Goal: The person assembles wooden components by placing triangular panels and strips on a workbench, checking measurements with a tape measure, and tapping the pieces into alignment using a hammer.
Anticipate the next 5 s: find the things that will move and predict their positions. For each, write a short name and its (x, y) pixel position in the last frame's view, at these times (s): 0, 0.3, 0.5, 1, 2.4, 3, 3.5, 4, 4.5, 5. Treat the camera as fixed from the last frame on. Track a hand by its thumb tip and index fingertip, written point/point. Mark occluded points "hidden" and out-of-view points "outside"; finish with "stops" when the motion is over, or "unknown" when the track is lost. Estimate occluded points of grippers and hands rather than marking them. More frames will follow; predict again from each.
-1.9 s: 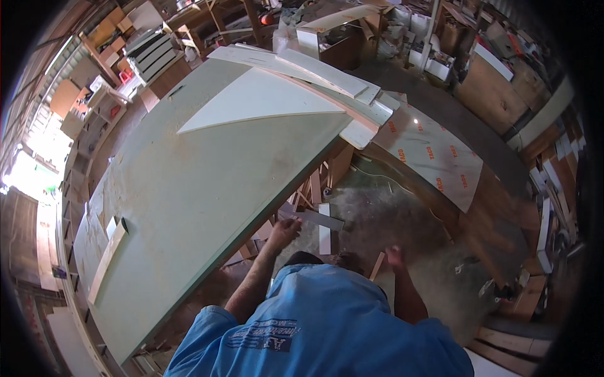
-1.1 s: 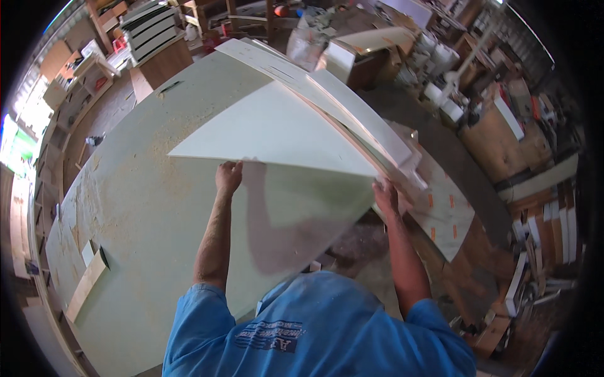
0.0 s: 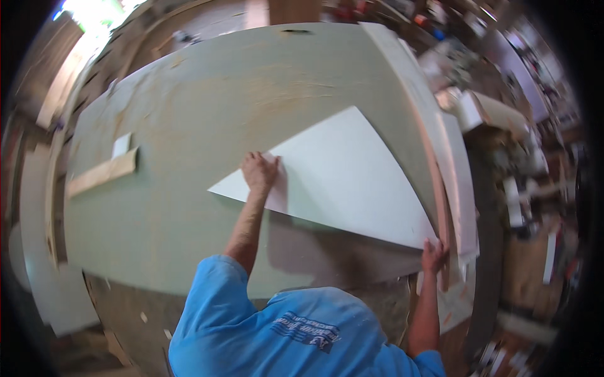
white triangular panel: (335, 184) (304, 228) (284, 253) (273, 274) (150, 264) stops
short white board: (458, 184) (458, 184) (458, 184) (458, 184) (458, 184) (460, 181) (370, 169) (296, 143) stops
long white board: (420, 99) (420, 99) (420, 99) (420, 99) (420, 99) (424, 121) (328, 124) (269, 124) stops
left hand: (276, 159)/(259, 158) (238, 213)/(222, 217) (213, 232)/(195, 233) (270, 287)/(272, 282) (289, 315)/(282, 311) (313, 307)/(307, 309) (308, 314)/(302, 316) (289, 318)/(285, 324) (402, 275)/(395, 278) (407, 269)/(403, 273)
right hand: (427, 241)/(439, 240) (413, 247)/(425, 247) (386, 270)/(400, 262) (375, 280)/(377, 276) (465, 228)/(478, 223) (470, 217)/(470, 216) (380, 210)/(384, 212) (421, 230)/(422, 228) (465, 247)/(475, 245) (450, 225)/(453, 217)

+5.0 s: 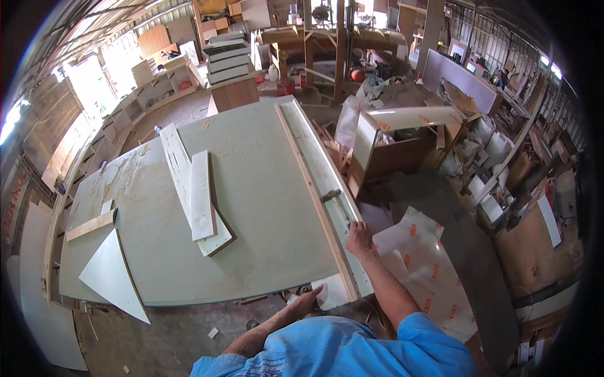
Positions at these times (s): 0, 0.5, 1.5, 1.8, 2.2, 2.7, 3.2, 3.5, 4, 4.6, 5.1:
T-shaped wooden saw fence: (324, 188) (324, 189) (322, 201) (304, 205) (270, 193) (253, 205) (244, 213) (234, 226) (221, 238) (221, 243) (214, 282)
hammer: (343, 213) (377, 232) (414, 270) (370, 273) (286, 278) (292, 258) (285, 253) (252, 231) (230, 241) (230, 275) (248, 181)
left hand: (320, 289)/(325, 297) (312, 285)/(316, 292) (318, 294)/(313, 292) (314, 305)/(303, 290) (304, 325)/(303, 304) (267, 321)/(270, 314) (230, 299)/(233, 301) (213, 310)/(216, 309) (207, 320)/(208, 320) (198, 337)/(202, 338) outside
right hand: (352, 234)/(354, 226) (367, 251)/(371, 250) (401, 266)/(406, 272) (358, 284)/(370, 282) (282, 282)/(289, 291) (299, 269)/(298, 266) (292, 259)/(287, 249) (262, 242)/(256, 228) (241, 254)/(239, 247) (238, 277)/(237, 273) (248, 187)/(249, 181)

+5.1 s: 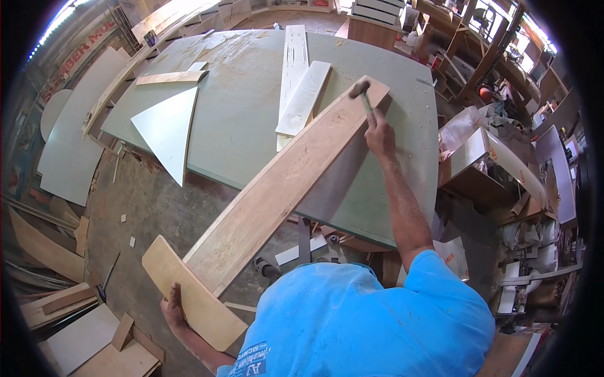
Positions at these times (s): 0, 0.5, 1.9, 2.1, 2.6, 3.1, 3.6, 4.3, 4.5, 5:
T-shaped wooden saw fence: (288, 179) (280, 180) (216, 177) (217, 179) (185, 150) (196, 147) (228, 154) (218, 128) (182, 128) (201, 145)
hammer: (369, 110) (360, 97) (372, 192) stops
left hand: (174, 284)/(176, 282) (177, 290)/(179, 288) (160, 257)/(151, 249) (161, 260)/(155, 255) (154, 270)/(152, 267) (163, 269)/(162, 266) (178, 250)/(175, 248) (185, 225)/(175, 219) (199, 224)/(189, 217) (201, 232)/(194, 226)
right hand: (369, 115)/(371, 111) (358, 106)/(360, 106) (285, 134)/(290, 145) (281, 139)/(293, 142) (220, 127)/(229, 128) (236, 125)/(245, 125) (282, 128)/(296, 131) (258, 99)/(270, 106) (278, 146)/(283, 151) (256, 233)/(253, 242)

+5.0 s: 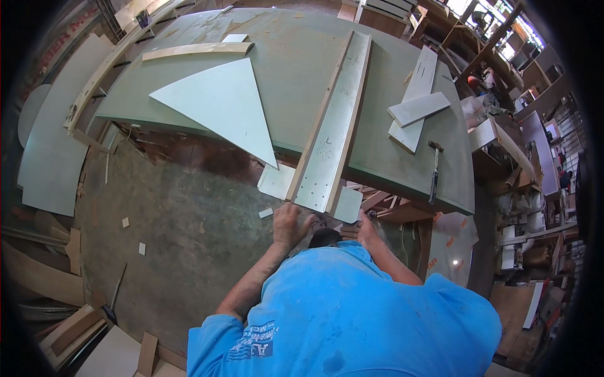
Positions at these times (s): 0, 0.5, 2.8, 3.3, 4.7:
white triangular panel: (225, 102) (225, 102) (169, 86) (158, 88) (164, 87)
T-shaped wooden saw fence: (338, 118) (341, 112) (319, 58) stops
left hand: (311, 218)/(298, 212) (284, 194)/(288, 197) (158, 162)/(158, 168) (139, 216)/(140, 222) (76, 138)/(77, 142)
right hand: (360, 210)/(347, 221) (364, 201)/(358, 211) (182, 137)/(191, 120) (167, 106)/(173, 105) (135, 88)/(139, 79)

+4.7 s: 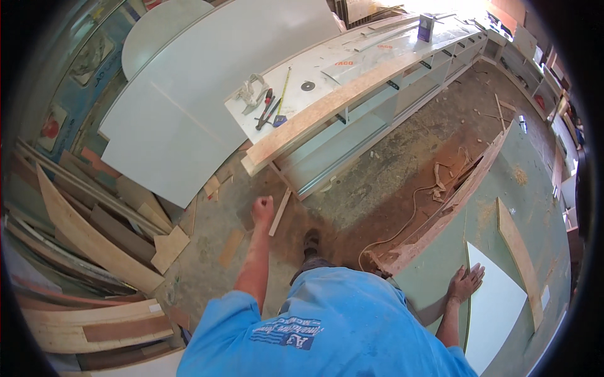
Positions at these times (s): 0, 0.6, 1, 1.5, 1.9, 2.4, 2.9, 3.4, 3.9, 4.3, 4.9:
yellow tape measure: (279, 121) (282, 124) (280, 120) (263, 95) (293, 59) (453, 297) outside outside outside outside (509, 368)
left hand: (270, 197)/(268, 202) (287, 126)/(273, 126) (289, 123)/(274, 123) (270, 75)/(275, 80) (285, 53)/(301, 51) (473, 288)/(471, 297) outside outside outside outside (507, 366)/(506, 360)
right hand: (465, 268)/(481, 264) (437, 273)/(444, 280) (419, 288)/(426, 295) (369, 335)/(376, 341) (321, 365)/(325, 368) (308, 372)/(309, 373) (270, 363)/(269, 362) outside outside unknown

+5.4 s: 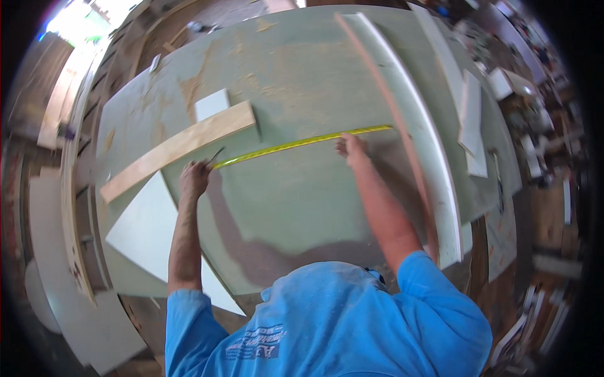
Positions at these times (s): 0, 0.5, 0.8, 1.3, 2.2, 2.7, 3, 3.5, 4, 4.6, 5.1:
T-shaped wooden saw fence: (417, 127) (417, 127) (417, 127) (415, 121) (427, 112) stops
yellow tape measure: (204, 169) (215, 159) (217, 159) (216, 158) (240, 151) (243, 146) stops
left hand: (210, 167)/(204, 169) (221, 157)/(217, 157) (222, 157)/(218, 157) (220, 156)/(217, 156) (246, 149)/(240, 150) (249, 146)/(244, 145) stops
right hand: (341, 133)/(339, 137) (376, 147)/(373, 148) (423, 179)/(431, 172) (422, 197)/(433, 192) (440, 186)/(450, 184) stops

